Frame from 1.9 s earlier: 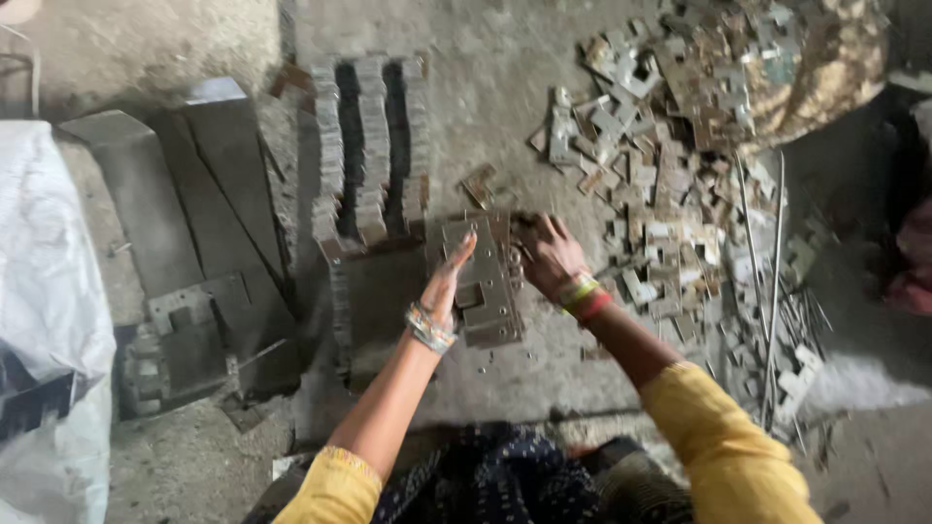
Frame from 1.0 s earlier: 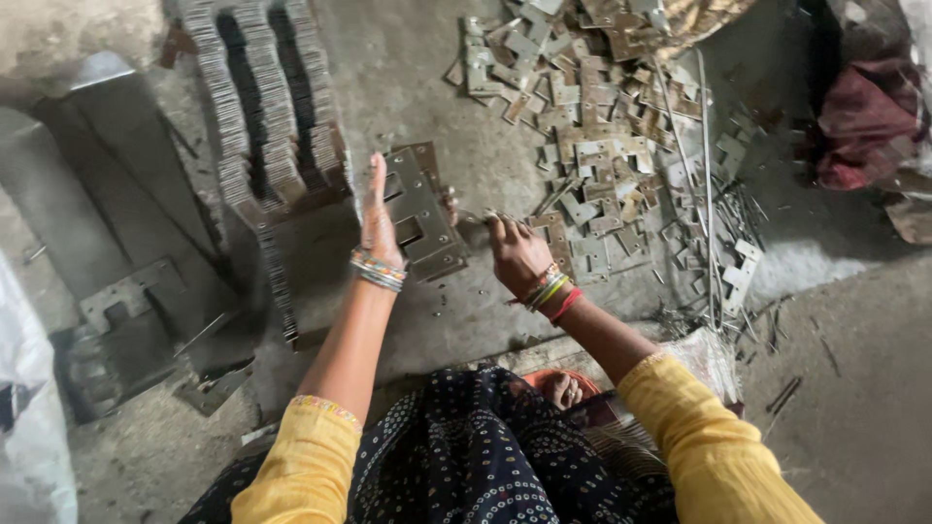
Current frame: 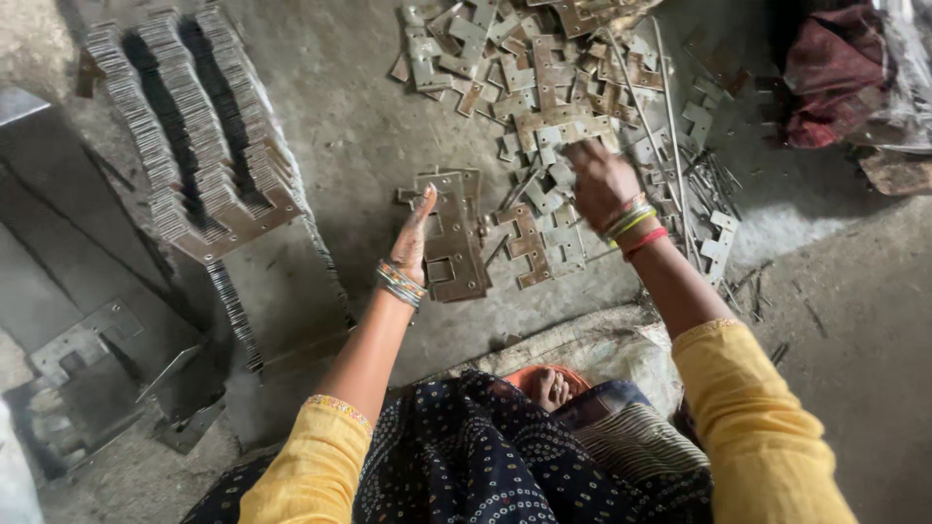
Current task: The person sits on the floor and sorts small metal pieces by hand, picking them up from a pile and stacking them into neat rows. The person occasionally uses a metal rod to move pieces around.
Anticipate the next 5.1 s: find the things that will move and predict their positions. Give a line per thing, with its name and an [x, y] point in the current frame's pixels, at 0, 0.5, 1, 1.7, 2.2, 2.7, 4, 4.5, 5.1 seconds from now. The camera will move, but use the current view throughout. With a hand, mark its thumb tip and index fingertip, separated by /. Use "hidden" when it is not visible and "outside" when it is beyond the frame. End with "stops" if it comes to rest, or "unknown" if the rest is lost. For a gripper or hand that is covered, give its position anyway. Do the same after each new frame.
stack of notched metal hinge plates: [451, 236] [443, 230] [450, 236] [443, 233] [432, 230] [447, 252] [446, 249] [453, 248] [443, 261]
left hand: [427, 191]/[438, 183] [416, 194]/[436, 192] [458, 226]/[462, 219] [408, 199]/[411, 183] [404, 200]/[413, 183] [422, 222]/[432, 205] [421, 222]/[443, 215] [430, 221]/[446, 215] [430, 244]/[446, 236]
right hand: [566, 179]/[564, 153] [541, 178]/[541, 161] [554, 231]/[571, 208] [514, 231]/[548, 194] [521, 220]/[528, 199] [570, 189]/[582, 156] [562, 157]/[545, 125] [553, 163]/[534, 153] [514, 145]/[526, 128]

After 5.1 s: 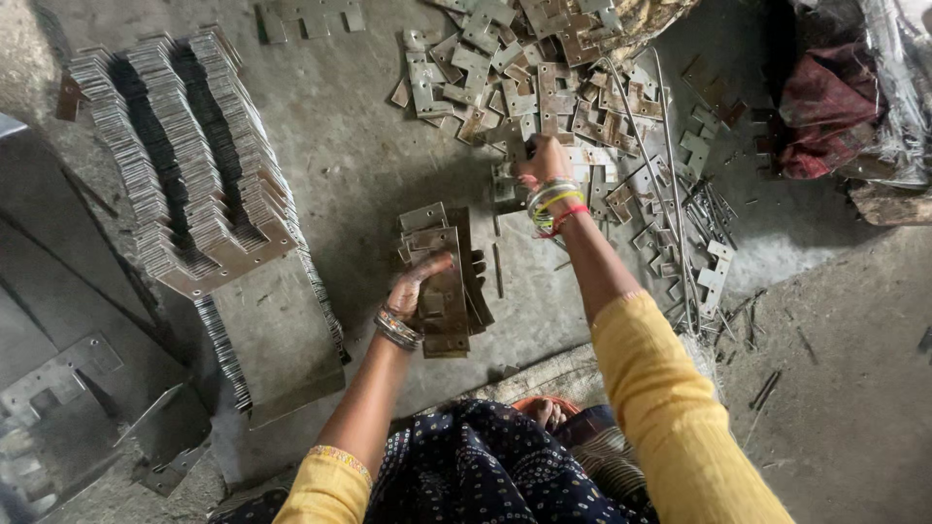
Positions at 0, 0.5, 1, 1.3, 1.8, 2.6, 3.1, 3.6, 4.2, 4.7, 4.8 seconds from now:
stack of notched metal hinge plates: [443, 279] [448, 279] [452, 273] [450, 276] [440, 276] [439, 272] [332, 244] [286, 305] [214, 263] [234, 231] [234, 235]
left hand: [430, 263]/[447, 254] [437, 252]/[450, 249] [443, 256]/[455, 250] [445, 256]/[463, 251] [442, 259]/[459, 251] [414, 243]/[439, 237] [309, 277]/[299, 234] [311, 354]/[240, 255] [225, 301]/[60, 257] [136, 253]/[173, 220] [134, 250]/[175, 215]
right hand: [518, 164]/[531, 146] [582, 175]/[577, 133] [586, 188]/[586, 146] [585, 188]/[583, 145] [518, 245]/[508, 224] [477, 269]/[444, 267] [345, 288]/[347, 192] [338, 292]/[309, 254] [282, 266]/[313, 159] [273, 281]/[283, 160] [276, 282]/[282, 161]

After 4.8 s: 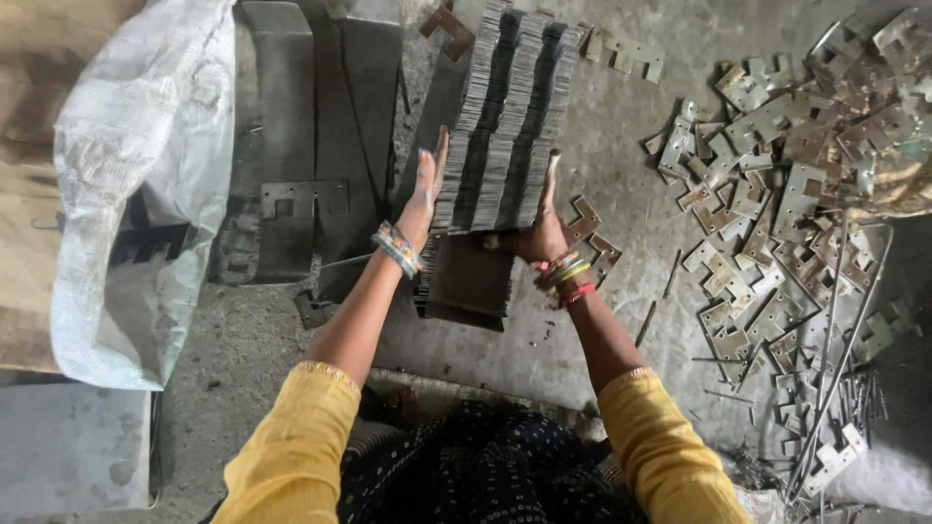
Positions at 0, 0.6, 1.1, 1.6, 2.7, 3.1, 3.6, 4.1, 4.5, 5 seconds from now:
stack of notched metal hinge plates: hidden hidden hidden [533, 222] [591, 296] [583, 295] [558, 290] [548, 291] [582, 301] [597, 312]
tarnished grey E-shaped hinge plate: hidden hidden hidden [618, 223] [618, 223] [618, 223] [612, 222] [624, 240] [683, 272] [708, 150]
left hand: [420, 158]/[444, 149] [460, 127]/[441, 90] [616, 281]/[598, 248] [567, 242]/[555, 198] [603, 279]/[609, 238] [596, 261]/[597, 243] [557, 246]/[551, 240] [550, 248]/[549, 244] [577, 249]/[596, 258] [608, 276]/[609, 282]
right hand: [484, 241]/[557, 157] [550, 222]/[578, 151] [786, 344]/[795, 301] [730, 358]/[748, 330] [663, 293]/[672, 263] [697, 264]/[697, 233] [626, 236]/[632, 209] [621, 254]/[639, 229] [637, 278]/[657, 252] [694, 303]/[702, 283]

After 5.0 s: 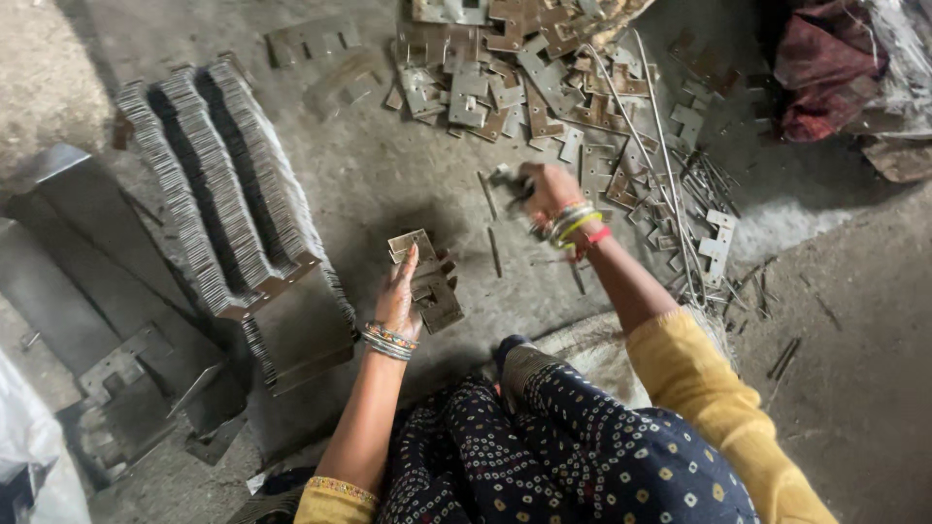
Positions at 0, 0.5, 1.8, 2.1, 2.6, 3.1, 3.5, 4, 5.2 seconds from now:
stack of notched metal hinge plates: [427, 281] [450, 281] [439, 292] [438, 292] [380, 257] [341, 265] [420, 254] [458, 280] [465, 282]
long thin two-pronged metal rod: [658, 167] [658, 167] [658, 167] [658, 167] [658, 167] [658, 167] [658, 167] [658, 167] [766, 242]
left hand: [407, 249]/[425, 248] [437, 243]/[451, 243] [436, 259]/[445, 252] [439, 260]/[447, 256] [367, 224]/[375, 219] [316, 234]/[327, 226] [409, 220]/[411, 211] [461, 246]/[471, 247] [479, 264]/[479, 261]
right hand: [524, 206]/[522, 184] [610, 189]/[625, 176] [554, 225]/[562, 205] [559, 225]/[578, 201] [549, 223]/[559, 200] [423, 270]/[429, 251] [509, 300]/[509, 294] [628, 232]/[626, 227] [744, 298]/[757, 281]

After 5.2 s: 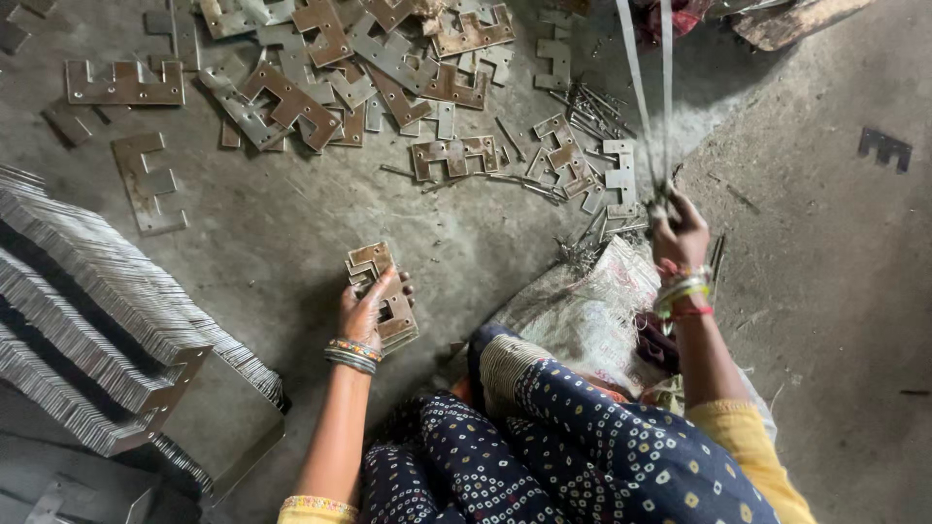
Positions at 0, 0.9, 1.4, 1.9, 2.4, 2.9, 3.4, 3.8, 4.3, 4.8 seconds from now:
long thin two-pronged metal rod: [658, 153] [605, 116] [580, 56] [536, 193] [640, 132] [638, 110] stops
rusty brown E-shaped hinge plate: [454, 157] [454, 157] [454, 157] [453, 184] [455, 214] stops
left hand: [388, 274]/[389, 269] [388, 277]/[392, 268] [397, 278]/[394, 275] [400, 277]/[404, 270] [394, 274]/[398, 267] [388, 277]/[390, 270] [377, 270]/[389, 278] [342, 264]/[393, 257] [331, 275]/[393, 267] [357, 281]/[376, 278]
right hand: [657, 210]/[665, 189] [600, 156]/[612, 129] [583, 83]/[590, 48] [559, 261]/[564, 210] [649, 172]/[657, 139] [570, 169]/[577, 147] [573, 184]/[583, 157] [584, 184]/[579, 171] [604, 165]/[609, 143] [513, 125]/[490, 108]

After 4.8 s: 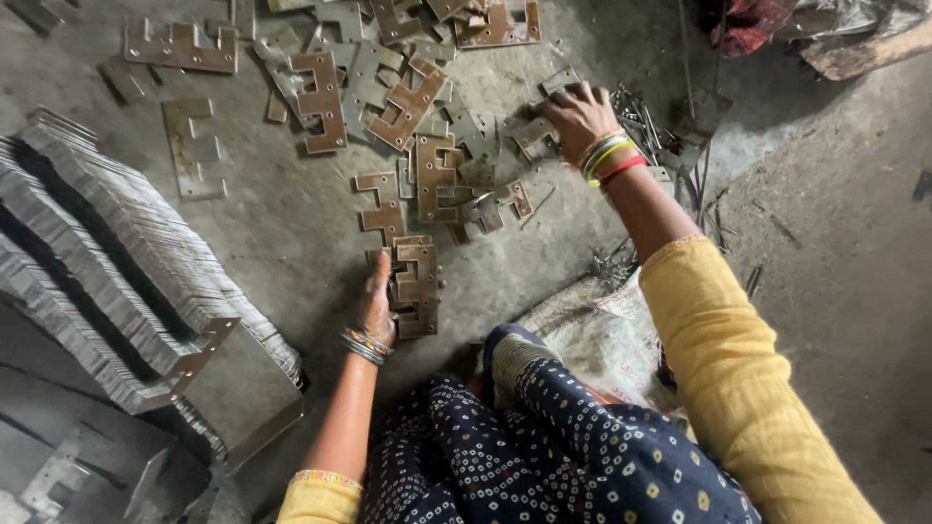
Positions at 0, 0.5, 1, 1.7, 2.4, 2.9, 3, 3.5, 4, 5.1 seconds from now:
stack of notched metal hinge plates: [414, 287] [414, 287] [408, 296] [404, 299] [396, 288] [382, 291] [388, 287] [379, 290] [378, 295] [395, 281]
left hand: [381, 263]/[398, 263] [400, 276]/[396, 281] [408, 286]/[403, 271] [405, 286]/[401, 273] [376, 266]/[389, 260] [357, 268]/[385, 257] [344, 261]/[372, 248] [345, 259]/[381, 252] [351, 273]/[379, 264] [350, 257]/[377, 240]
right hand: [555, 127]/[534, 107] [532, 151]/[530, 128] [530, 144]/[527, 140] [762, 98]/[732, 107] [474, 179]/[466, 137] [507, 170]/[502, 158] [485, 208]/[482, 185] [509, 217]/[495, 194] [470, 175]/[478, 148] [469, 224]/[430, 205]

